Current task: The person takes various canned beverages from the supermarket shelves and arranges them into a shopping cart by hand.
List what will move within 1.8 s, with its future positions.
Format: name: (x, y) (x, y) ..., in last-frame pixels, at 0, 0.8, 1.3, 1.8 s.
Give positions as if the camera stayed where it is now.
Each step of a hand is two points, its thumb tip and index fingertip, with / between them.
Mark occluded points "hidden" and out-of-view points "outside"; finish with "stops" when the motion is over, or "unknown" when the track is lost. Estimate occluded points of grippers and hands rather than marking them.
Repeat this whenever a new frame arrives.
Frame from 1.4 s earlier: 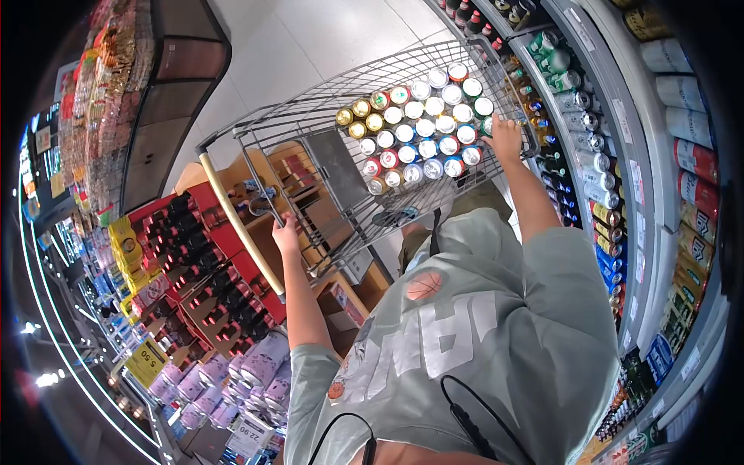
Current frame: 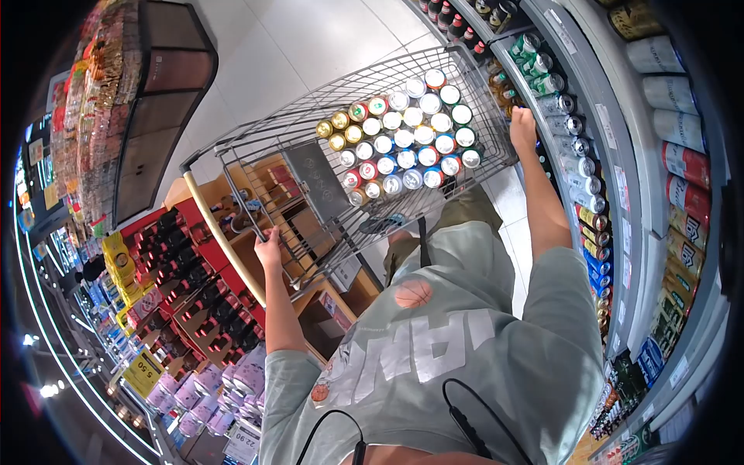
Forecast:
gray wire shopping cart with cans: (349, 164) (356, 158) (365, 191) (382, 222)
left hand: (276, 227)/(273, 231) (281, 238)/(275, 240) (296, 264)/(291, 266) (311, 285)/(307, 288)
right hand: (515, 108)/(517, 112) (504, 125)/(504, 124) (509, 156)/(513, 155) (518, 179)/(521, 179)

